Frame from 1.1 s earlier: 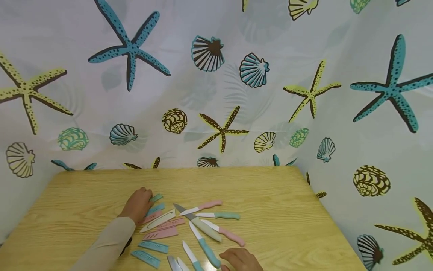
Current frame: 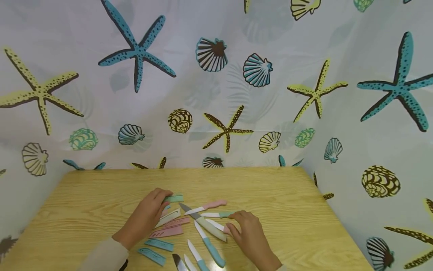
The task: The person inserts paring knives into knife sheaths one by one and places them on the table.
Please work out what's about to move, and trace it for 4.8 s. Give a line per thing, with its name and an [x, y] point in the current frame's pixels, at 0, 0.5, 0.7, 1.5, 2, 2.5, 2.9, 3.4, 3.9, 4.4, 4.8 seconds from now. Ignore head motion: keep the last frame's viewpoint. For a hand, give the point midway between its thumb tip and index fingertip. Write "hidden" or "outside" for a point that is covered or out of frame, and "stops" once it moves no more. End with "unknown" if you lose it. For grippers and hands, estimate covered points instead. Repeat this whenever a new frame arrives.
green knife sheath: [173, 199] [185, 218] [186, 225] [189, 228] [189, 228] [189, 227] [189, 227] [189, 227] [189, 229] stops
green-handled paring knife: [223, 215] [223, 215] [223, 215] [223, 215] [225, 216] [226, 214] [228, 213] [229, 226] [227, 229] [227, 231] [223, 232]
left hand: [175, 196] [185, 215] [187, 220] [189, 222] unknown
right hand: [228, 218] [227, 209] [226, 209] [225, 213] [227, 215] [229, 212] [233, 213] [235, 225] [233, 228] [234, 229] [230, 229]

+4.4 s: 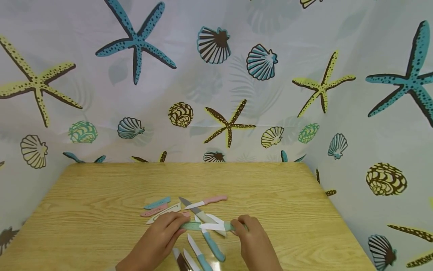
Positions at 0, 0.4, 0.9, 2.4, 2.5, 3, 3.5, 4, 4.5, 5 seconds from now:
green knife sheath: [189, 226] [191, 227] [199, 232] [240, 198] [244, 201] [252, 213] stops
green-handled paring knife: [227, 227] [223, 228] [214, 232] [249, 213] [252, 215] [256, 228] stops
left hand: [190, 219] [193, 221] [198, 227] [178, 210] [174, 204] [164, 193] [160, 194] [161, 196] [163, 199] [164, 200]
right hand: [234, 224] [231, 225] [221, 228] [252, 218] [255, 221] [258, 233] [255, 227] [252, 225] [250, 232] [247, 237]

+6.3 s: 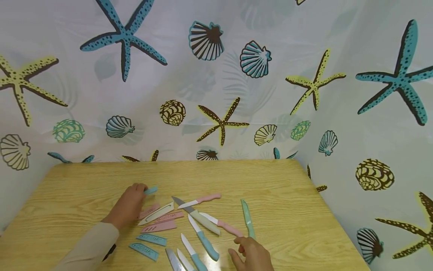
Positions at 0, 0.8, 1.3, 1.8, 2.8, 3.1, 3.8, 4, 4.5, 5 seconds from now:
blue knife sheath: [149, 191] [162, 200] [168, 210] [168, 217] [167, 219] [167, 219] [168, 220] [168, 221] [172, 227] [179, 234]
blue-handled paring knife: [202, 236] [202, 236] [202, 236] [202, 237] [203, 237] [205, 236] [210, 240] [209, 241] [210, 241] [205, 242]
left hand: [151, 190] [165, 198] [171, 208] [172, 214] [170, 216] [171, 216] [171, 215] [171, 217] [175, 220] [181, 228]
right hand: [231, 242] [221, 240] [211, 236] [208, 237] [211, 239] [209, 237] [214, 241] [214, 241] [216, 241] [212, 243]

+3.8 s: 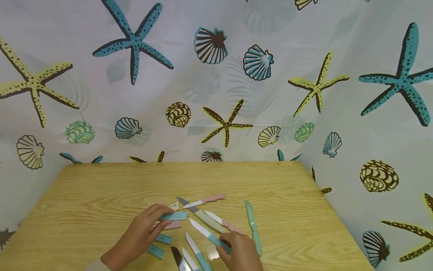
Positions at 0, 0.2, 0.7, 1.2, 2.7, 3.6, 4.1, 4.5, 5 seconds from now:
blue knife sheath: [173, 216] [173, 217] [177, 223] [183, 230] [190, 239] [261, 211] stops
blue-handled paring knife: [213, 239] [212, 239] [213, 239] [209, 240] [206, 245] [266, 227] stops
left hand: [176, 213] [176, 215] [180, 218] [186, 226] [190, 231] [160, 200] [159, 199] [160, 200] [162, 204]
right hand: [218, 240] [217, 240] [219, 239] [215, 241] [211, 244] [264, 228] [265, 233] [262, 227] [255, 222]

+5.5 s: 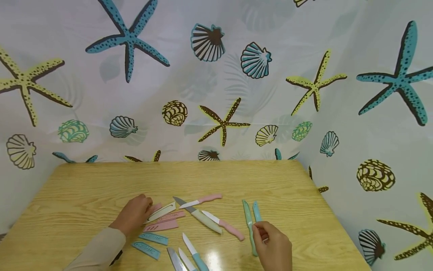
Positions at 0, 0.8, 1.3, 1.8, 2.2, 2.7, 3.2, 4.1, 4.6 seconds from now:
pink knife sheath: [154, 209] [151, 206] [151, 200] [155, 202] [159, 211] [163, 219] [164, 222] [162, 225] [161, 224]
pink-handled paring knife: [201, 200] [201, 200] [201, 200] [201, 200] [201, 200] [201, 200] [201, 200] [201, 205] [204, 211]
left hand: [159, 207] [155, 203] [155, 199] [162, 199] [162, 208] [167, 215] stops
right hand: [252, 222] [249, 223] [243, 220] [232, 214] [223, 206] [214, 200] [209, 195] [206, 202] [210, 208]

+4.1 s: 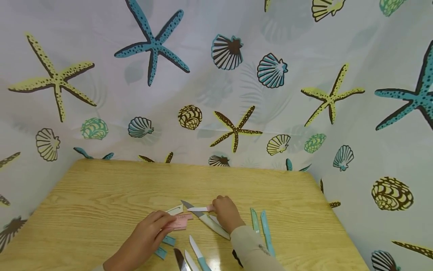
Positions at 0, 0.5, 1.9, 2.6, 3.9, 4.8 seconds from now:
pink knife sheath: [176, 223] [175, 222] [175, 224] [174, 225] [173, 226] [186, 234]
pink-handled paring knife: [210, 209] [213, 214] [212, 231] [212, 229] [211, 228] [200, 235]
left hand: [178, 219] [177, 218] [178, 220] [177, 221] [177, 223] [185, 228]
right hand: [214, 206] [219, 212] [219, 228] [219, 227] [218, 226] [206, 233]

